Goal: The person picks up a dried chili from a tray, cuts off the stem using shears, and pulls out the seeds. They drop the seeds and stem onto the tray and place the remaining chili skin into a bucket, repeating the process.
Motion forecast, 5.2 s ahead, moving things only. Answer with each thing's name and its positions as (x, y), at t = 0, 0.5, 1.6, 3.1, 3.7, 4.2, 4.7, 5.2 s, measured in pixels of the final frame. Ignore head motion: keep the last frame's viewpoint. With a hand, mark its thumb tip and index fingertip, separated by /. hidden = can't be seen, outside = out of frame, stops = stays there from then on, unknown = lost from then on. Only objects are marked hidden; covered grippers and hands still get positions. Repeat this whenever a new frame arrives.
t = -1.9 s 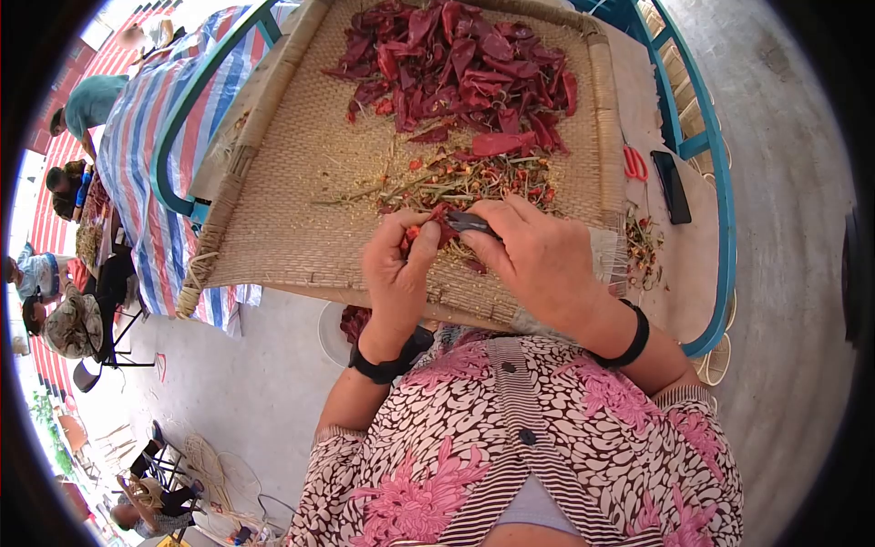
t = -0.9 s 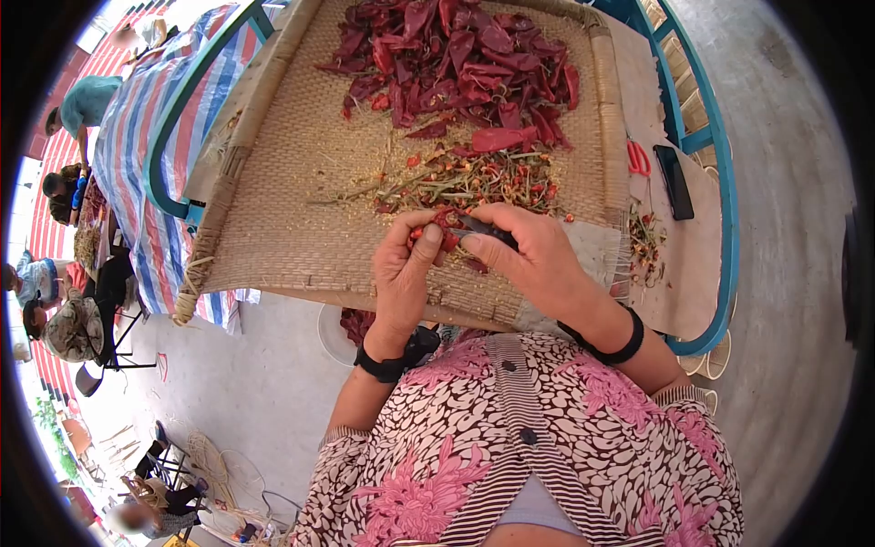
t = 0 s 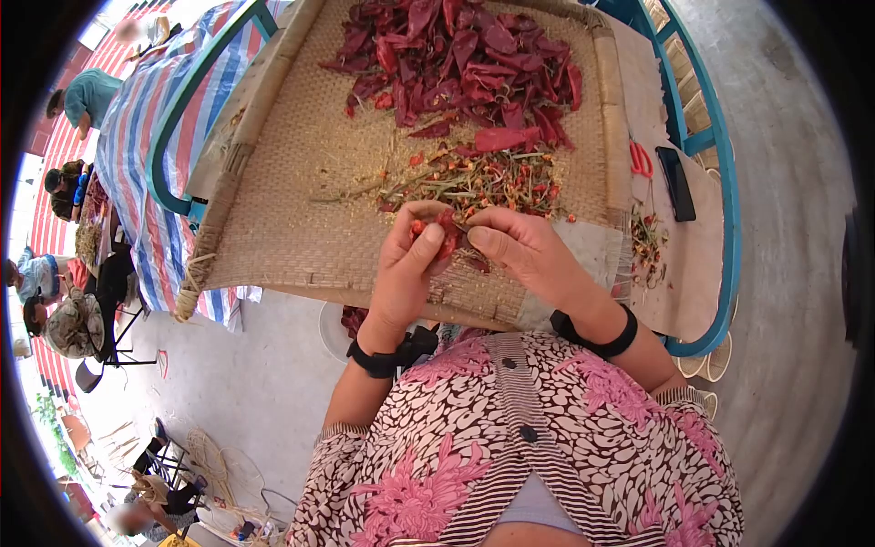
small shears with blue handles: (474, 235) (473, 226) (522, 130) (539, 180) (528, 126) (528, 190) (467, 234) (504, 205)
bunch of dried red chili skins: (436, 234) (426, 236) (410, 226) (412, 232) (418, 228) (431, 221) (427, 226) (425, 246)
broad bright red dried chili: (506, 138) (506, 138) (498, 138) (442, 214) hidden hidden hidden hidden
dark red dried chili: hidden hidden hidden hidden (506, 126) (469, 206) (449, 253) (460, 245)
left hand: (436, 228)/(447, 220) (440, 224)/(439, 236) (435, 219)/(435, 221) (446, 218)/(441, 205) (456, 222)/(446, 204) (464, 213)/(457, 194) (455, 224)/(455, 216) (460, 255)/(454, 233)
right hand: (477, 229)/(466, 240) (468, 237)/(478, 217) (529, 145)/(531, 127) (531, 180)/(539, 165) (507, 134)/(515, 131) (493, 195)/(491, 176) (467, 223)/(468, 215) (481, 211)/(482, 213)

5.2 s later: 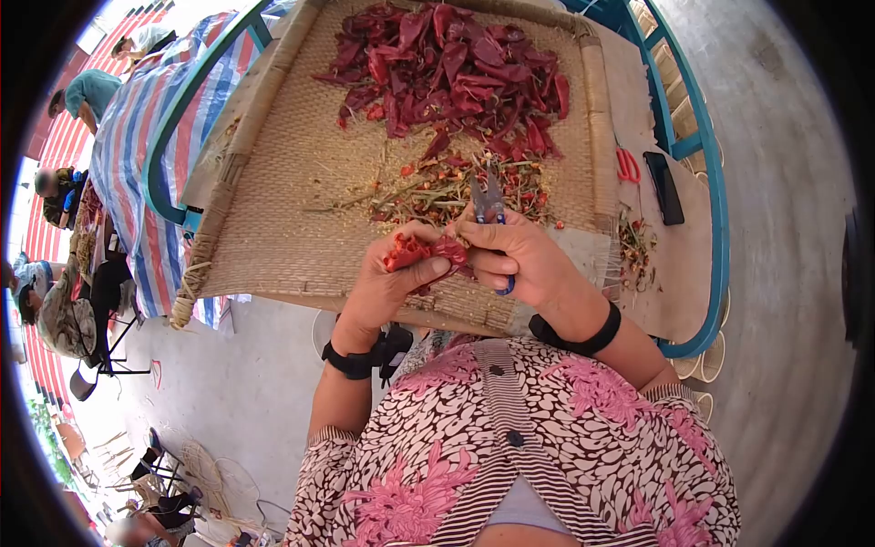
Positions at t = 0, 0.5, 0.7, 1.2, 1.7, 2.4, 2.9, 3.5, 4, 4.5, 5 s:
small shears with blue handles: (491, 213) (456, 254) (467, 237) (481, 238) (545, 138) (534, 170) (498, 212) (458, 269) (489, 243) (494, 243) (454, 278)
bunch of dried red chili skins: (414, 254) (411, 239) (410, 244) (404, 260) (399, 258) (443, 250) (429, 237) (420, 242) (424, 277) (386, 282) (396, 282)
dark red dried chili: (448, 253) (430, 249) (430, 272) (425, 267) hidden hidden hidden hidden hidden hidden hidden
long dark red dried chili: (536, 138) (536, 138) (536, 138) (536, 138) (534, 135) (491, 185) (455, 230) (440, 232) hidden hidden hidden
left hand: (449, 262)/(443, 241) (439, 237)/(438, 229) (438, 237)/(436, 228) (415, 253)/(420, 243) (429, 250)/(424, 236) (466, 248)/(458, 228) (461, 239)/(445, 219) (459, 240)/(454, 240) (464, 292)/(454, 271) (426, 290)/(414, 278) (431, 289)/(421, 278)
right hand: (469, 219)/(470, 221) (459, 239)/(462, 233) (451, 231)/(459, 225) (465, 210)/(462, 222) (547, 150)/(557, 144) (516, 185)/(516, 173) (471, 221)/(469, 218) (470, 247)/(463, 240) (477, 218)/(474, 223) (459, 263)/(461, 241) (452, 288)/(458, 266)

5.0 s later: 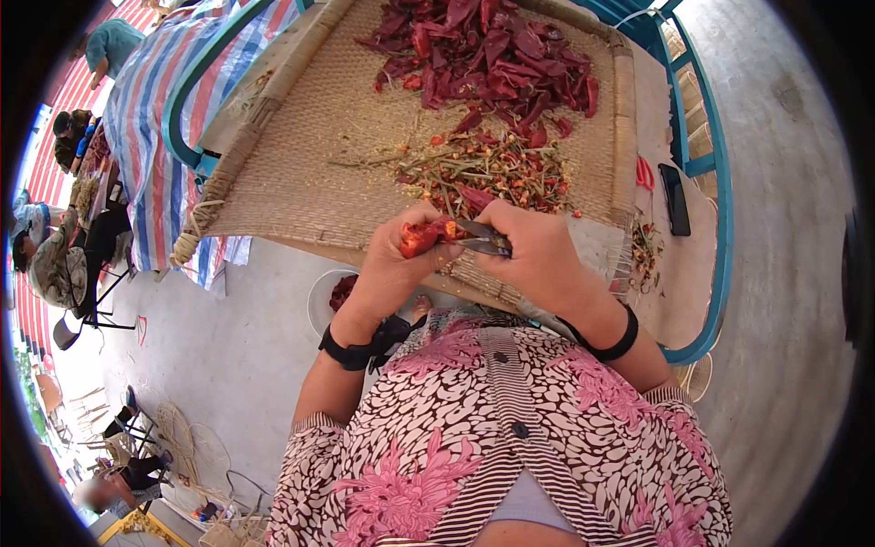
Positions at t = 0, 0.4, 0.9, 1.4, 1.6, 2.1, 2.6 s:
small shears with blue handles: (484, 239) (505, 220) (503, 224) (497, 224) (501, 249) (534, 229) (503, 232)
bunch of dried red chili skins: (425, 237) (420, 222) (425, 215) (428, 218) (429, 220) (426, 234) (437, 231)
left hand: (460, 248)/(452, 235) (458, 227)/(451, 220) (463, 221)/(456, 208) (463, 226)/(455, 212) (463, 228)/(450, 220) (457, 246)/(444, 228) (466, 236)/(462, 221)
right hand: (480, 250)/(490, 228) (488, 237)/(498, 211) (491, 239)/(493, 222) (488, 231)/(486, 230) (500, 224)/(487, 255) (539, 200)/(517, 213) (492, 247)/(498, 231)

